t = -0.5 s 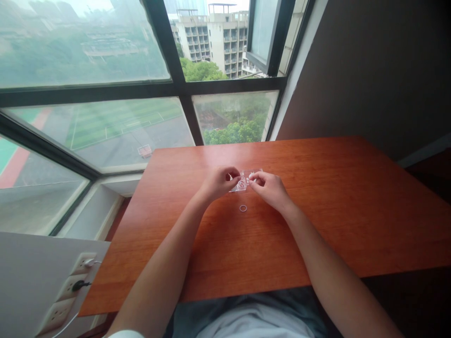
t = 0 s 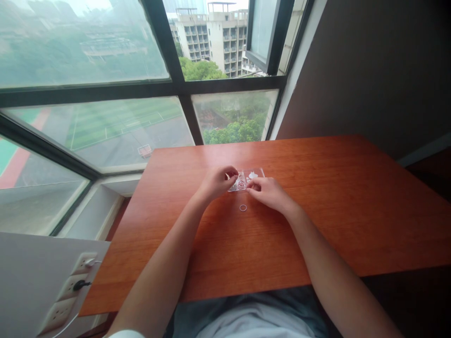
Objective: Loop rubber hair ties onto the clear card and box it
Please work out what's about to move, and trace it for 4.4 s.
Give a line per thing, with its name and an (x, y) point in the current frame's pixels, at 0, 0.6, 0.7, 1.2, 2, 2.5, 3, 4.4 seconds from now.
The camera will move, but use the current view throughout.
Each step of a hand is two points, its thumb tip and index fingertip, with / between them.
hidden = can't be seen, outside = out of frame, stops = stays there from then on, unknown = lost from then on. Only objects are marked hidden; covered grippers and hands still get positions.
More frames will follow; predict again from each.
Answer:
small pink rubber hair tie: (242, 207) (241, 207) (241, 207) (239, 192) (245, 197) (246, 197) (247, 179) hidden
left hand: (236, 177)/(238, 178) (232, 174)/(234, 175) (232, 174)/(234, 175) (235, 175)/(237, 176) (238, 178)/(239, 179) (238, 179)/(239, 180) (246, 180)/(245, 181) (234, 192)/(232, 171)
right hand: (250, 190)/(247, 192) (244, 205)/(246, 206) (244, 205)/(246, 206) (242, 193)/(242, 193) (248, 196)/(250, 195) (247, 196)/(248, 196) (252, 179)/(251, 179) (264, 179)/(263, 175)

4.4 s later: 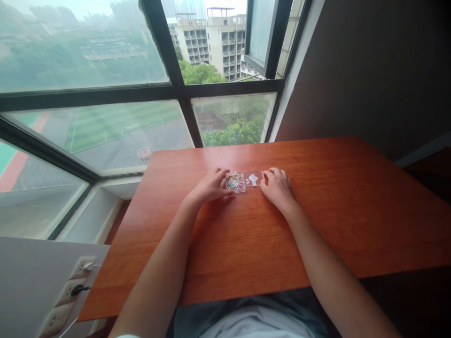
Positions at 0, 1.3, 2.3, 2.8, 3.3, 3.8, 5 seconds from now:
right hand: (263, 180)/(262, 177) (256, 181)/(258, 164) (255, 180)/(263, 160) (248, 179)/(248, 170) (250, 194)/(248, 169) (242, 191)/(241, 178) (244, 195)/(244, 170)

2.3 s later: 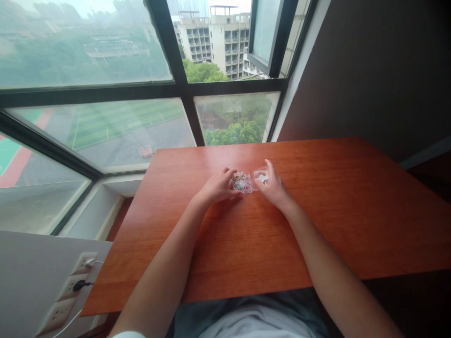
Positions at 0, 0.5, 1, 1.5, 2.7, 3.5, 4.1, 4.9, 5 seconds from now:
right hand: (257, 180)/(265, 160) (250, 179)/(250, 169) (252, 193)/(250, 168) (244, 190)/(243, 177) (246, 194)/(246, 169) (247, 193)/(248, 170) (247, 193)/(246, 172) stops

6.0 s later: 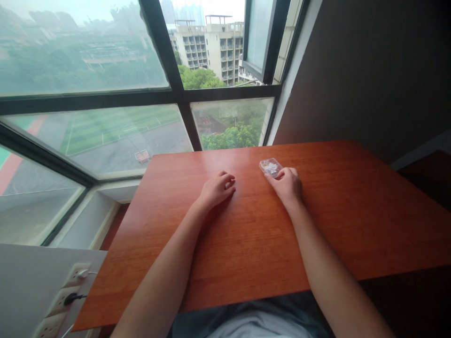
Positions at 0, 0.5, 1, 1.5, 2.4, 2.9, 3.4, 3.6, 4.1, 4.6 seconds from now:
left hand: (234, 188)/(235, 181) (234, 187)/(235, 183) (235, 188)/(236, 184) (235, 188)/(235, 184) (239, 193)/(243, 182) (238, 194)/(242, 191) stops
right hand: (267, 175)/(277, 179) (273, 177)/(283, 183) (276, 172)/(280, 172) (276, 178)/(282, 174) (242, 191)/(237, 190) (238, 194)/(237, 199) stops

